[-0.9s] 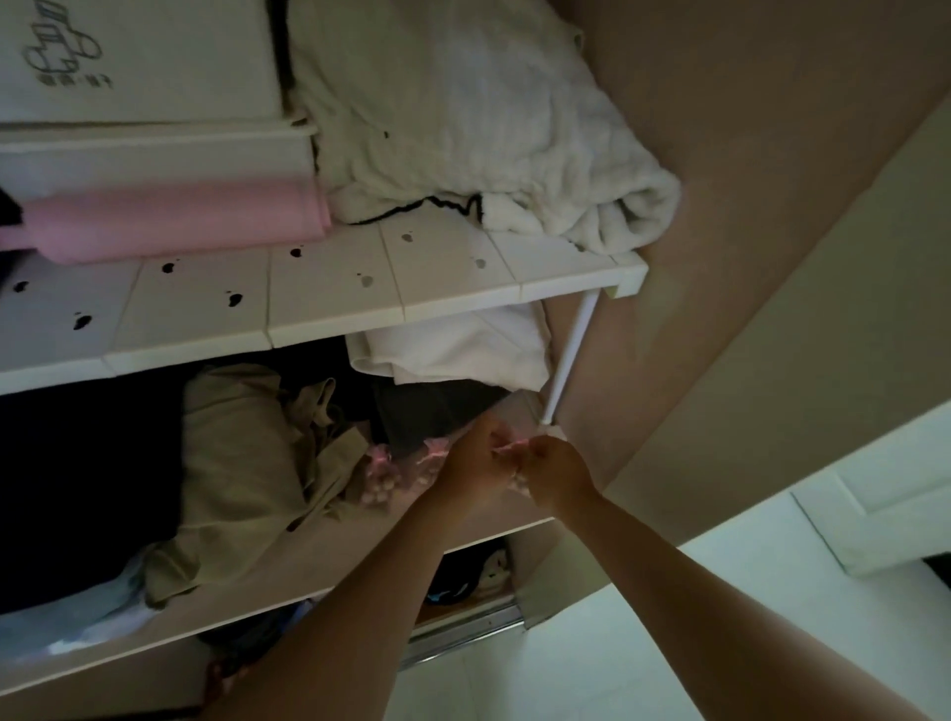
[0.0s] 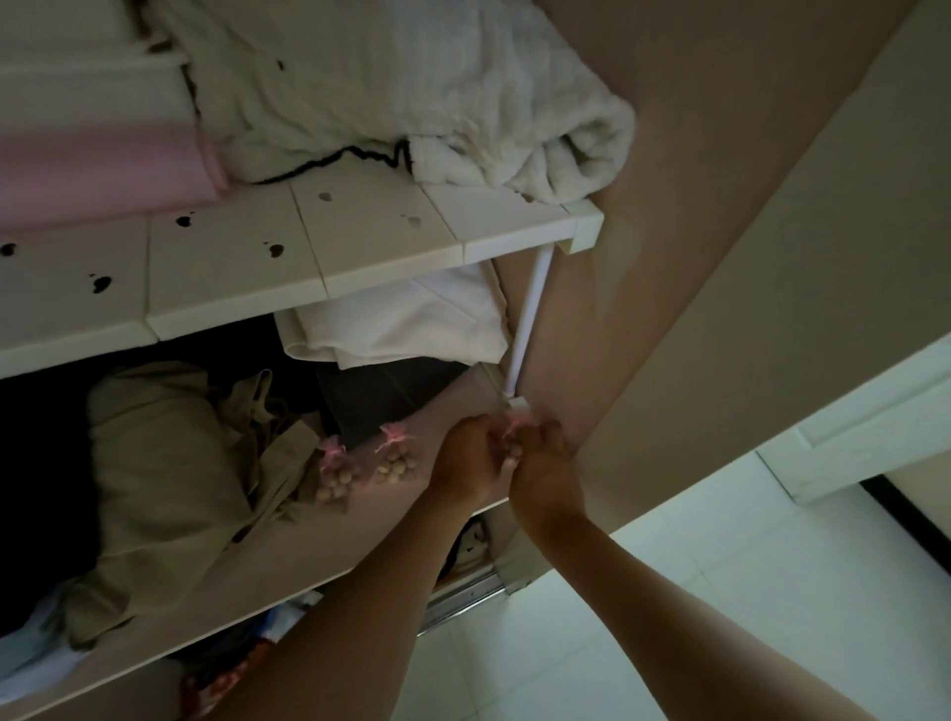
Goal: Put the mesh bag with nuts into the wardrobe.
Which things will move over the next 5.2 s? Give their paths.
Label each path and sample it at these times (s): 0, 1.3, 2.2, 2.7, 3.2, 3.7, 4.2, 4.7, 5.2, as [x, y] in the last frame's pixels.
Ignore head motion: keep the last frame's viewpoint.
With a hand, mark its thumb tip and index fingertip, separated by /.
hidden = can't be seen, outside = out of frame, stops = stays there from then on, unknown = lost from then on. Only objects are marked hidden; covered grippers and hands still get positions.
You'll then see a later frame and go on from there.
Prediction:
pink mesh bag of nuts: [394, 456] [412, 454] outside hidden hidden hidden hidden hidden hidden
left hand: [492, 440]/[496, 461] [401, 470]/[402, 453] unknown
right hand: [523, 458]/[511, 435] [403, 468]/[410, 464] unknown

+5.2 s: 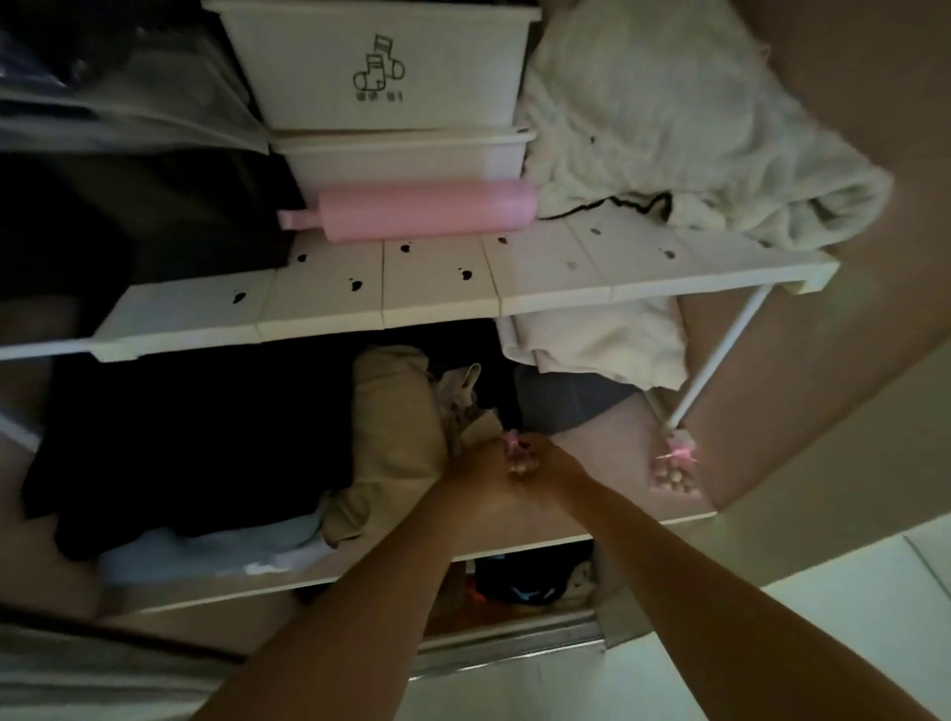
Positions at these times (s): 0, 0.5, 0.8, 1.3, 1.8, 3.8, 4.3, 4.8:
pink mesh bag of nuts: [519, 455] [515, 437] [432, 427] outside outside hidden [109, 573] [107, 575]
left hand: [520, 480]/[511, 451] [527, 448]/[527, 442] [437, 430]/[445, 434] outside outside unknown

